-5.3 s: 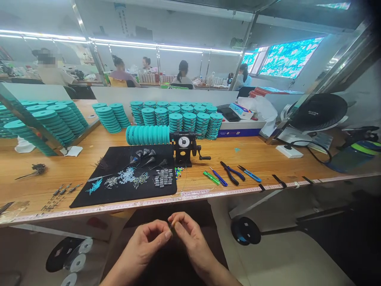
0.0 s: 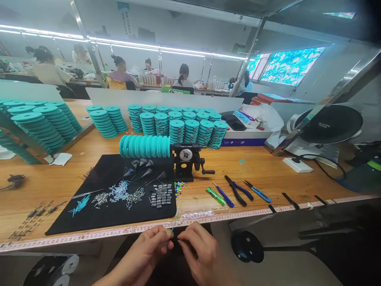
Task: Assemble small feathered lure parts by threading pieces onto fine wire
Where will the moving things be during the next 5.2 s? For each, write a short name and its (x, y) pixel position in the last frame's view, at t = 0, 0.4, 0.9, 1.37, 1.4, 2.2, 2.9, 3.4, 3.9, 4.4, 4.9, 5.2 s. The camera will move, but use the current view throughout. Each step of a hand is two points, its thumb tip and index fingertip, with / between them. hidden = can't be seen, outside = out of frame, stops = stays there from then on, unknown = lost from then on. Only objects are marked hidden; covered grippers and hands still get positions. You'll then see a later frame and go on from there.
thin line with small green lure piece: (173, 230) (166, 224) (169, 223) (170, 226) (169, 226) (168, 231) (172, 224) (170, 232) (171, 232) (175, 222) (175, 230) (174, 232)
right hand: (184, 241)/(178, 245) (172, 227)/(168, 229) (167, 214)/(168, 214) (170, 243)/(169, 232) (170, 242)/(169, 232) (172, 240)/(171, 246) (184, 214)/(181, 216) (168, 240)/(169, 240) (179, 241)/(173, 244) (172, 209)/(171, 214) (173, 240)/(171, 236) (184, 241)/(175, 243)

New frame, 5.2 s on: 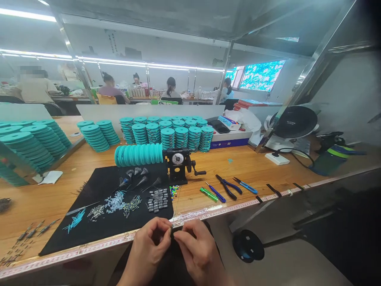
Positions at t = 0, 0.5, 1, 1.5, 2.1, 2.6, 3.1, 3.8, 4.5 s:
thin line with small green lure piece: (172, 230) (175, 224) (173, 227) (174, 222) (174, 231) (172, 221) (174, 223) stops
left hand: (170, 228)/(169, 237) (172, 229)/(172, 237) (174, 227)/(170, 237) (172, 232)/(176, 238) (173, 229)/(170, 237) (172, 220)/(172, 233) (180, 226)/(178, 234) (176, 228)/(176, 233) (175, 228)/(177, 231)
right hand: (182, 235)/(174, 238) (177, 208)/(175, 209) (178, 238)/(175, 244) (172, 209)/(170, 212) (179, 235)/(176, 241) (177, 216)/(176, 222) (177, 217)/(173, 220) (180, 211)/(179, 211) (176, 223)/(176, 224)

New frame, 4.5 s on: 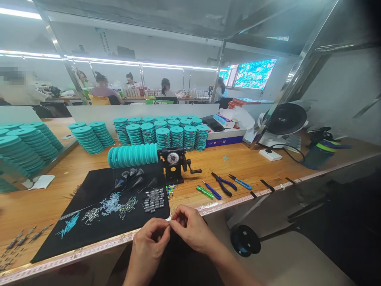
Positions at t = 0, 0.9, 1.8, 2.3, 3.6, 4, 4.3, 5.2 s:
thin line with small green lure piece: (170, 222) (168, 220) (169, 220) (170, 224) (156, 264) (161, 249) (174, 223) (176, 217)
left hand: (171, 227)/(173, 229) (172, 222)/(170, 229) (172, 222)/(172, 225) (173, 225)/(173, 226) (159, 262)/(153, 276) (159, 250)/(157, 259) (171, 227)/(172, 232) (174, 222)/(175, 227)
right hand: (172, 222)/(172, 223) (171, 219)/(171, 223) (171, 219)/(170, 222) (175, 224)/(172, 226) (161, 264)/(162, 269) (180, 244)/(180, 249) (194, 222)/(191, 226) (209, 213)/(206, 216)

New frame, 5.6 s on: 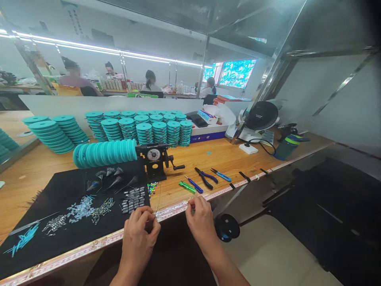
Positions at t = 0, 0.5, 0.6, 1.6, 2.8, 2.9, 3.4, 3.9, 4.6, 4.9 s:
thin line with small green lure piece: (157, 214) (157, 215) (157, 213) (146, 271) (146, 277) (146, 277) (148, 273) (135, 267) (144, 237) (149, 225)
left hand: (154, 220)/(155, 225) (154, 219)/(155, 223) (155, 220)/(155, 225) (148, 272)/outside (144, 279)/outside (145, 279)/outside (147, 273)/outside (133, 271)/outside (142, 235)/(140, 245) (148, 226)/(146, 236)
right hand: (193, 205)/(189, 208) (193, 203)/(189, 206) (193, 202)/(190, 205) (148, 268)/(152, 274) (146, 274)/(146, 278) (146, 275)/(147, 277) (146, 274)/(150, 277) (145, 256)/(144, 259) (153, 246)/(149, 250) (154, 241)/(147, 249)

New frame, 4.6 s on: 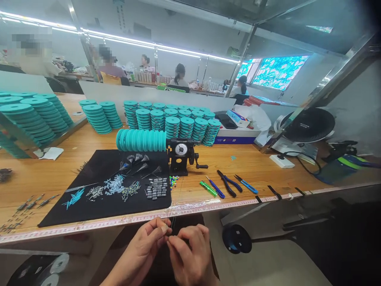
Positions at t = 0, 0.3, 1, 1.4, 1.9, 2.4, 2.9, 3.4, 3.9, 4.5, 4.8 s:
thin line with small green lure piece: (168, 228) (173, 218) (171, 213) (165, 210) (161, 209) (168, 211) (167, 209) (169, 211) (168, 208) (167, 205) (167, 203)
left hand: (166, 226)/(164, 234) (172, 219)/(170, 228) (170, 210)/(168, 220) (165, 209)/(164, 218) (166, 211)/(161, 214) (171, 207)/(164, 221) (168, 208)/(163, 223) (168, 209)/(163, 225) (169, 207)/(162, 223) (167, 203)/(160, 218) (169, 205)/(163, 214)
right hand: (176, 240)/(172, 242) (177, 234)/(170, 240) (174, 227)/(170, 239) (174, 223)/(170, 228) (171, 189)/(174, 191) (183, 217)/(182, 205) (187, 215)/(185, 207) (174, 206)/(173, 214) (182, 189)/(180, 195) (181, 198)/(176, 200) (181, 194)/(178, 197)

